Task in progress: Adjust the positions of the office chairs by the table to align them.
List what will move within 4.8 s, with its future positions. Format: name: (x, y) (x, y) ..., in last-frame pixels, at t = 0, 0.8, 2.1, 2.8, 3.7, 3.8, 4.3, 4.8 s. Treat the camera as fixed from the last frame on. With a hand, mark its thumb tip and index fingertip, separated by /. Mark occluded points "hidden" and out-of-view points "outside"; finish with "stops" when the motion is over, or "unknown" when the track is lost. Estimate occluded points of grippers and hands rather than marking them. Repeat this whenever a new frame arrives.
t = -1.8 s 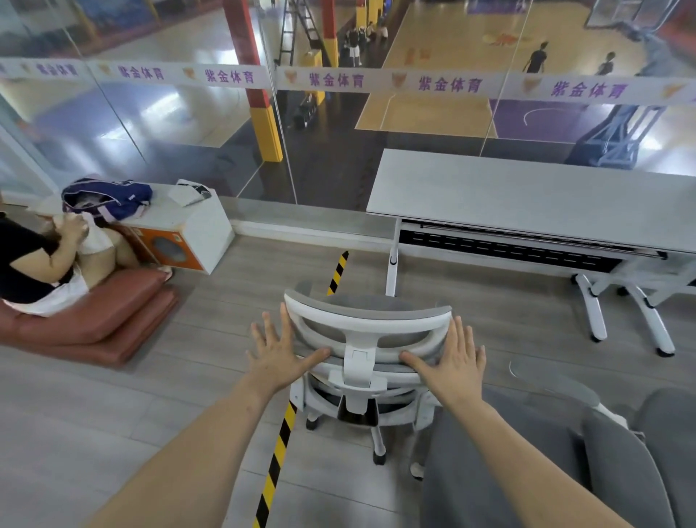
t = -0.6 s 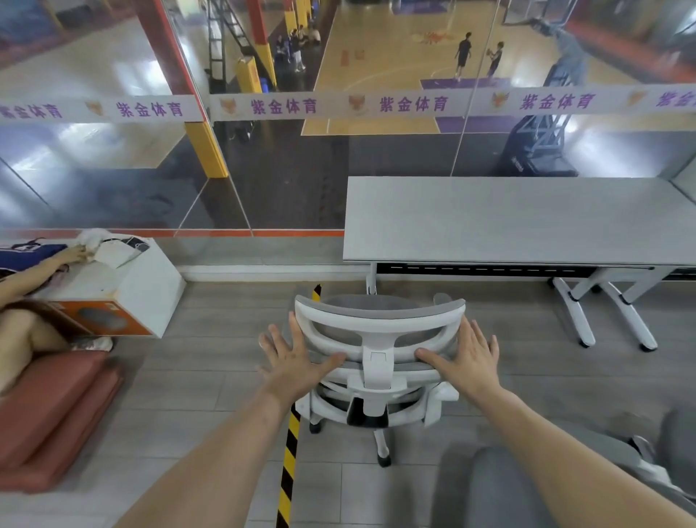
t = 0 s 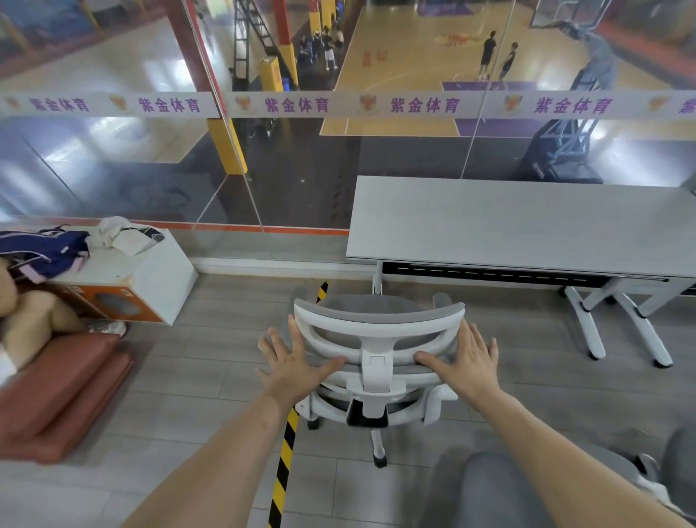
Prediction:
white office chair with grey mesh: (598, 490) (598, 490) (598, 490) (598, 490) outside outside hidden hidden
left hand: (348, 358)/(290, 318) (342, 342)/(289, 301) outside outside outside outside outside unknown
right hand: (419, 351)/(457, 315) (413, 339)/(453, 305) outside/(565, 527) outside outside outside unknown

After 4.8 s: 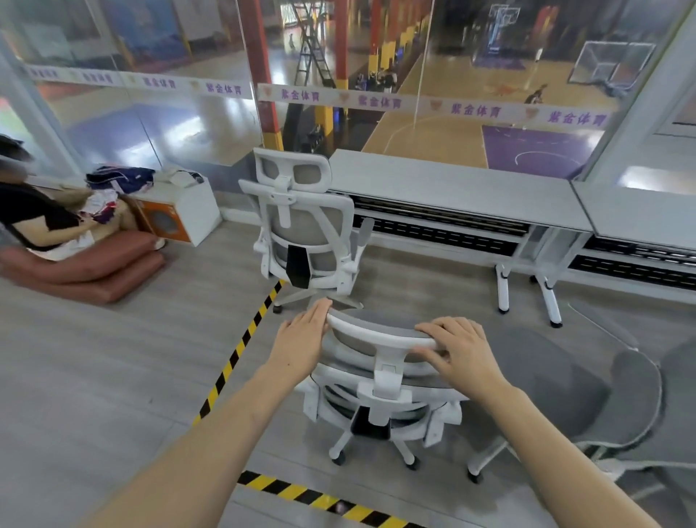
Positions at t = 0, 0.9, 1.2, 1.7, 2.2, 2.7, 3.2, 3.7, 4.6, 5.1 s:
white office chair with grey mesh: (378, 381) (393, 378) (410, 361) (421, 324) (428, 300) (438, 290) (442, 275) (446, 264) (442, 264) (436, 260)
left hand: (319, 322)/(328, 301) (360, 331)/(329, 300) (383, 316)/(351, 286) (411, 272)/(377, 252) (417, 248)/(387, 231) (425, 232)/(398, 217) (432, 219)/(405, 204) (437, 209)/(410, 195) (438, 210)/(411, 201) (451, 224)/(435, 216)
right hand: (419, 344)/(419, 329) (431, 346)/(475, 329) (450, 329)/(489, 319) (467, 286)/(500, 276) (470, 256)/(504, 251) (475, 238)/(505, 237) (479, 223)/(503, 225) (482, 214)/(504, 217) (488, 215)/(510, 212) (504, 231)/(511, 226)

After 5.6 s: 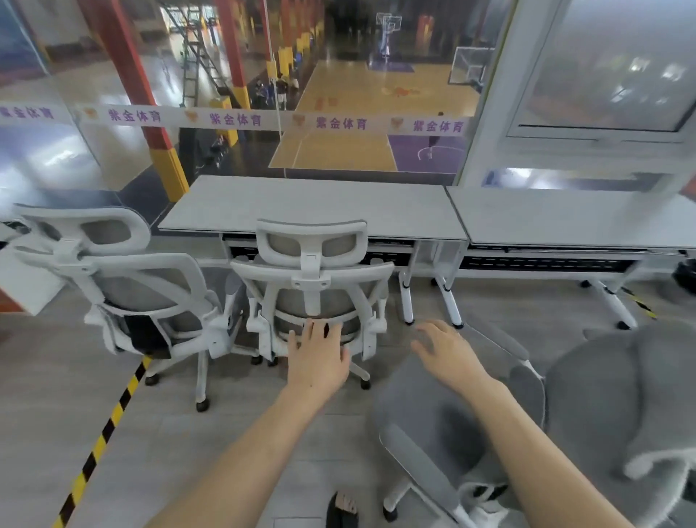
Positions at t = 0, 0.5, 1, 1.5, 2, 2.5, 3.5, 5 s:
white office chair with grey mesh: (538, 419) (538, 419) (560, 450) (555, 446) (532, 466) (508, 458) (521, 444) (505, 341)
left hand: (344, 343)/(338, 326) (502, 438)/(486, 406) outside/(687, 425) outside (593, 488)/(608, 442) (552, 476)/(492, 422) (564, 454)/(494, 409) (549, 312)/(493, 291)
right hand: (415, 343)/(416, 329) (611, 442)/(603, 418) outside outside (695, 471)/(667, 438) (692, 456)/outside (672, 462)/(678, 422) (607, 306)/(613, 293)

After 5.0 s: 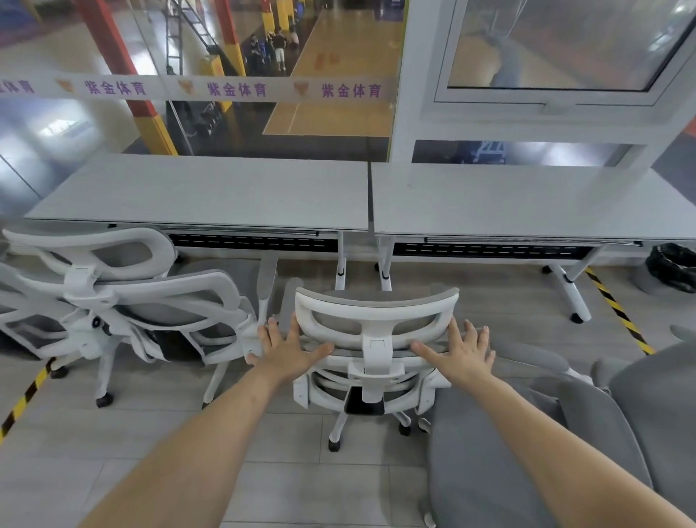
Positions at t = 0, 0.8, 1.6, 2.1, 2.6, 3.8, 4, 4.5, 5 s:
white office chair with grey mesh: (372, 354) (373, 322) (374, 308) (370, 307) stops
white office chair with grey mesh: (593, 435) (593, 435) (593, 435) (593, 435) (593, 435) (593, 435) outside outside outside
left hand: (336, 347)/(295, 314) (342, 298)/(304, 274) (341, 277)/(306, 256) (334, 280)/(311, 265) (391, 351)/(376, 338) outside outside outside outside
right hand: (412, 341)/(451, 316) (411, 291)/(444, 276) (405, 270)/(438, 257) (421, 277)/(441, 267) (478, 349)/(473, 338) outside outside outside outside

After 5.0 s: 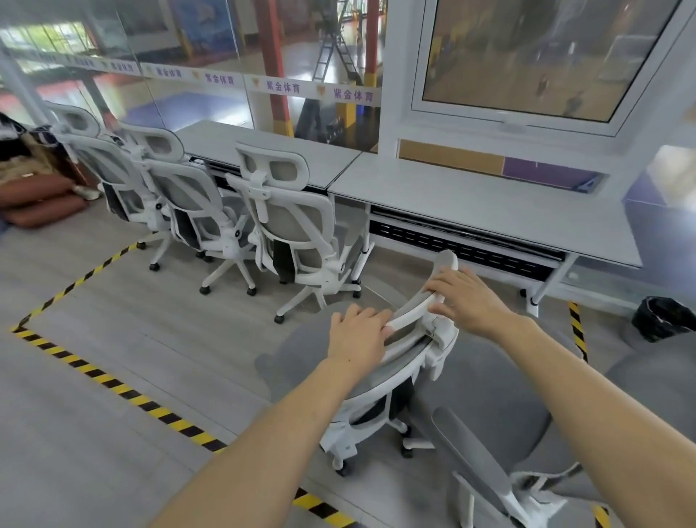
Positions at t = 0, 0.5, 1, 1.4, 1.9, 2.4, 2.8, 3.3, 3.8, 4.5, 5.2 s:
white office chair with grey mesh: (381, 365) (356, 375) (345, 386) (345, 388) (353, 380) (374, 356) (401, 330) (418, 300) (418, 281) (424, 275) (423, 271)
left hand: (385, 322)/(387, 316) (321, 326)/(334, 318) (269, 318)/(284, 323) (271, 306)/(289, 306) (285, 348)/(265, 303) (323, 311)/(307, 275) (371, 286)/(347, 256) (401, 249)/(376, 228) (401, 227)/(379, 207) (406, 222)/(383, 205) (405, 226)/(388, 211)
right hand: (430, 307)/(425, 294) (372, 328)/(382, 314) (307, 342)/(332, 336) (299, 335)/(327, 328) (363, 369)/(412, 360) (394, 335)/(432, 333) (436, 295)/(466, 293) (458, 259)/(481, 258) (453, 233)/(473, 233) (457, 229)/(478, 229) (465, 240)/(478, 236)

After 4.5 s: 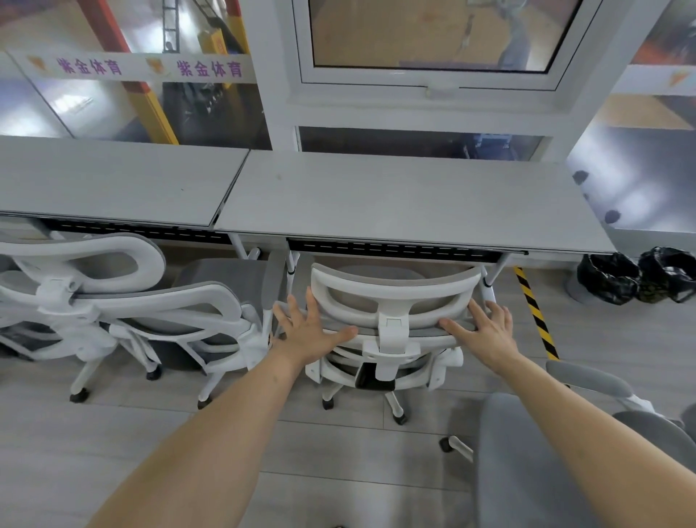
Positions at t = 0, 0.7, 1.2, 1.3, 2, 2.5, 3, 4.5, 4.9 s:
white office chair with grey mesh: (386, 335) (383, 329) (373, 331) stops
white office chair with grey mesh: (620, 463) (620, 463) (620, 463) (620, 463) (620, 463) (620, 463) outside outside outside
left hand: (360, 332)/(310, 290) (358, 334)/(320, 302) (456, 446)/(437, 405) (513, 496)/(488, 448) outside outside outside outside outside
right hand: (442, 320)/(465, 298) (458, 335)/(470, 314) (577, 476)/(578, 435) outside/(647, 499) outside outside outside outside outside

